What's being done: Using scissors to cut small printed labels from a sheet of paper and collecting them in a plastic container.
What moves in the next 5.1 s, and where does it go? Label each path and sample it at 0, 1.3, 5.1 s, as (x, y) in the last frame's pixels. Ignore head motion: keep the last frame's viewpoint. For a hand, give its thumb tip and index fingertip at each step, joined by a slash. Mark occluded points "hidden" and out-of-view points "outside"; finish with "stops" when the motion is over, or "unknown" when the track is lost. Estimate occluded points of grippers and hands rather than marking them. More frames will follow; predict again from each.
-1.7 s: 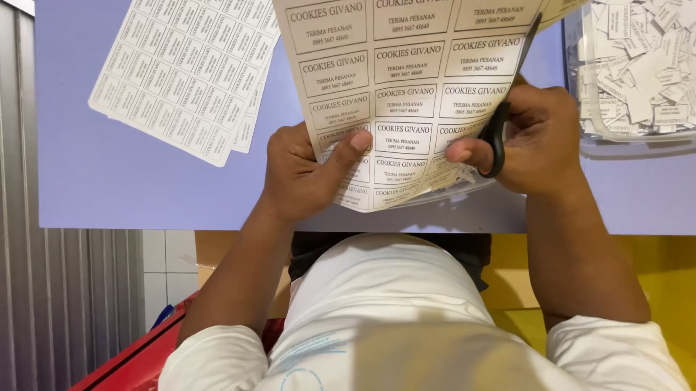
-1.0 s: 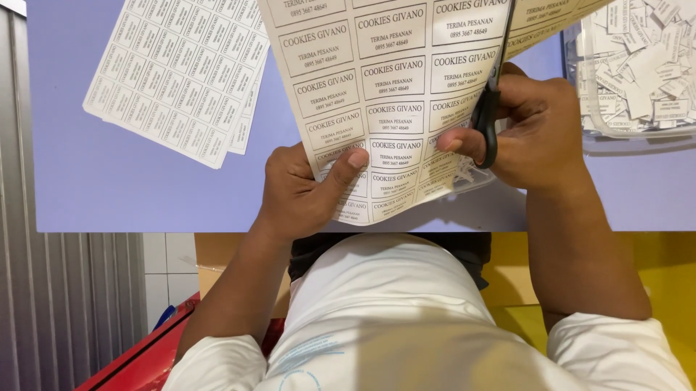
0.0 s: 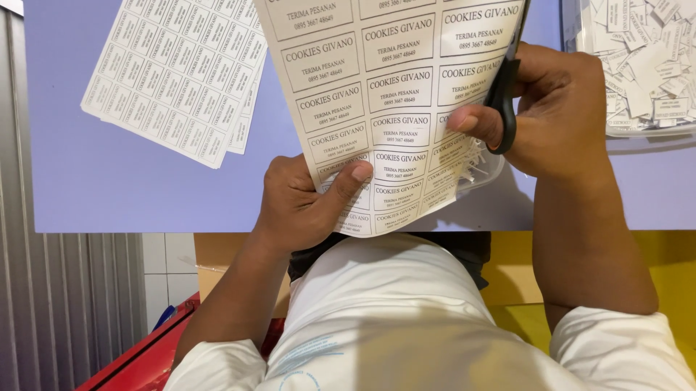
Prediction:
black-handled scissors: (508, 76) (534, 55) (443, 89)
printed label sheet: (391, 109) (299, 100) (366, 15)
left hand: (361, 169)/(368, 156) (270, 152)/(273, 133) outside/(314, 21)
right hand: (454, 111)/(465, 85) (469, 82)/(518, 9) (416, 142)/(414, 85)

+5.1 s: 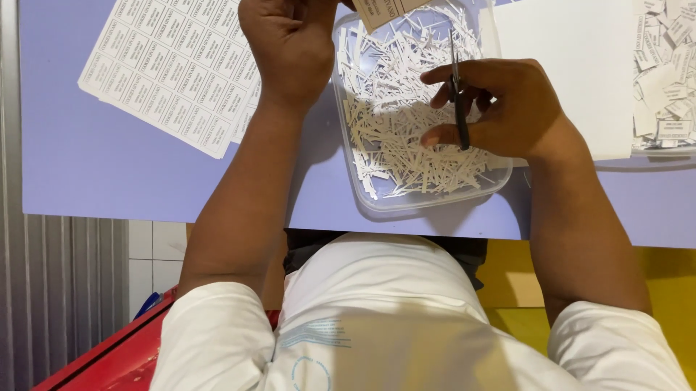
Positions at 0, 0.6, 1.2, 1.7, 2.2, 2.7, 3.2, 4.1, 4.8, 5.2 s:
black-handled scissors: (458, 92) (468, 86) (466, 88) (465, 88) (464, 87) (468, 86) (469, 83) (474, 83) (476, 91) (476, 96)
printed label sheet: (389, 11) (411, 24) (422, 29) (425, 31) (425, 32) (428, 35) (427, 36) (432, 42) (435, 49) (435, 52)
left hand: outside/(336, 13) outside/(315, 23) outside/(347, 21) outside/(354, 14) outside/(355, 16) (364, 2)/(358, 19) (364, 4)/(362, 14) (373, 11)/(369, 19) (385, 19)/(376, 27) (386, 20)/(377, 24)
right hand: (426, 144)/(428, 86) (429, 136)/(436, 88) (427, 136)/(440, 100) (428, 135)/(443, 108) (426, 135)/(439, 102) (430, 133)/(449, 113) (430, 128)/(450, 108) (431, 126)/(449, 100) (432, 122)/(452, 95) (434, 119)/(452, 88)

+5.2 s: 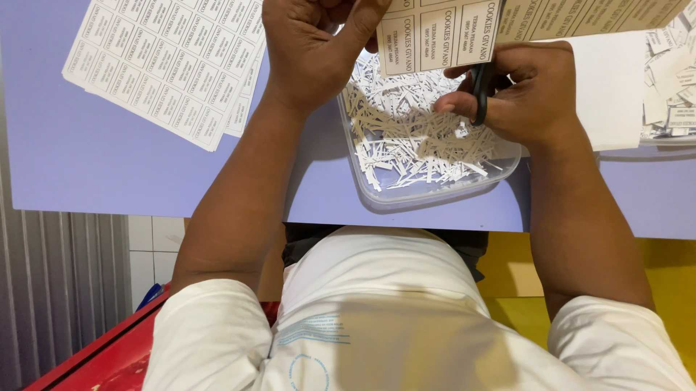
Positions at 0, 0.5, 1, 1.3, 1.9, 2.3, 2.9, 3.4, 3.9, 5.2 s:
black-handled scissors: (481, 83) (486, 86) (477, 85) (475, 86) (465, 90) (473, 89) (478, 97) (479, 106) (482, 106) (490, 120)
printed label sheet: (439, 35) (444, 39) (436, 41) (430, 46) (416, 29) (425, 44) (426, 53) (429, 55) (432, 58) (442, 68)
left hand: outside/(377, 5) (396, 3)/(383, 12) (427, 10)/outside (440, 11)/(420, 19) (432, 39)/(419, 5) (436, 28)/(423, 9) (446, 25)/(436, 12) unknown
right hand: (437, 107)/(455, 74) (441, 105)/(465, 82) (434, 112)/(460, 83) (434, 115)/(471, 98) (426, 109)/(470, 13) (433, 106)/(465, 99) (437, 122)/(463, 50) (438, 120)/(462, 26) (441, 117)/(457, 31) (450, 114)/(450, 50)

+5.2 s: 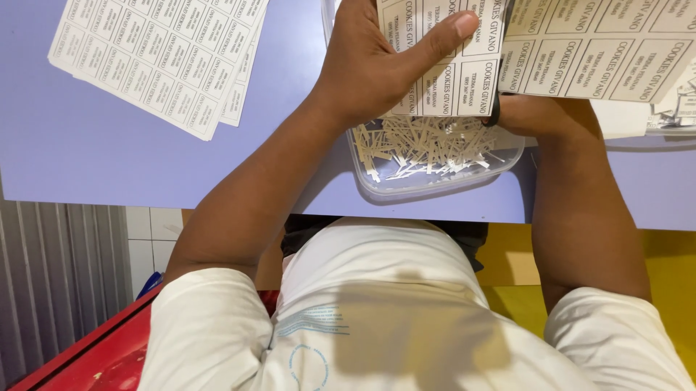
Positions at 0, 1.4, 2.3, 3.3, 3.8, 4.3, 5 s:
black-handled scissors: (495, 111) (489, 115) (504, 104) stops
printed label sheet: (448, 56) (455, 63) (452, 70) (452, 75) (450, 79) (457, 87) (454, 88)
printed label sheet section: (587, 49) (599, 45) (573, 49) (584, 60) (583, 58) (592, 59) (596, 61)
left hand: (467, 20)/(457, 4) (454, 14)/(438, 30) (448, 16)/(443, 18) (450, 26)/(442, 40) (451, 36)/(441, 47) (458, 46)/(441, 54) (458, 53)/(449, 50)
right hand: (454, 104)/(455, 36) (457, 88)/(455, 39) (471, 88)/(482, 66) (482, 92)/(465, 47) (471, 90)/(464, 48) (467, 93)/(464, 58) (464, 96)/(468, 69)

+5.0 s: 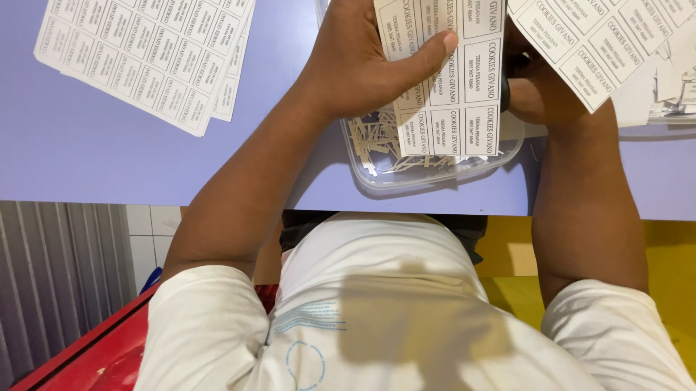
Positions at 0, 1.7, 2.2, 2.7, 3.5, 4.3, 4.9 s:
black-handled scissors: (506, 90) hidden (542, 28) (478, 40) (480, 44) (473, 46) (481, 36)
printed label sheet: (448, 76) (399, 4) (365, 10) outside hidden hidden hidden
printed label sheet section: (596, 43) (503, 133) stops
left hand: (451, 38)/(443, 36) (432, 85)/outside outside outside/(356, 33) unknown

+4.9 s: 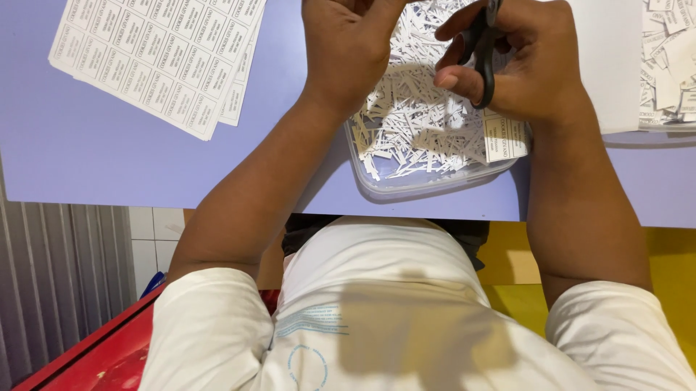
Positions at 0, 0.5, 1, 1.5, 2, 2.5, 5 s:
black-handled scissors: (484, 46) (468, 54) (473, 52) (475, 50) (476, 51) (476, 52) (483, 55)
left hand: outside/(360, 33) outside/(376, 17) outside/(428, 11) outside/(433, 17) outside/(427, 38) outside/(419, 35) unknown
right hand: (438, 83)/(448, 41) (422, 100)/(432, 58) (426, 99)/(442, 62) (431, 95)/(453, 58) (431, 92)/(449, 53) (432, 96)/(458, 62) (442, 86)/(498, 68)

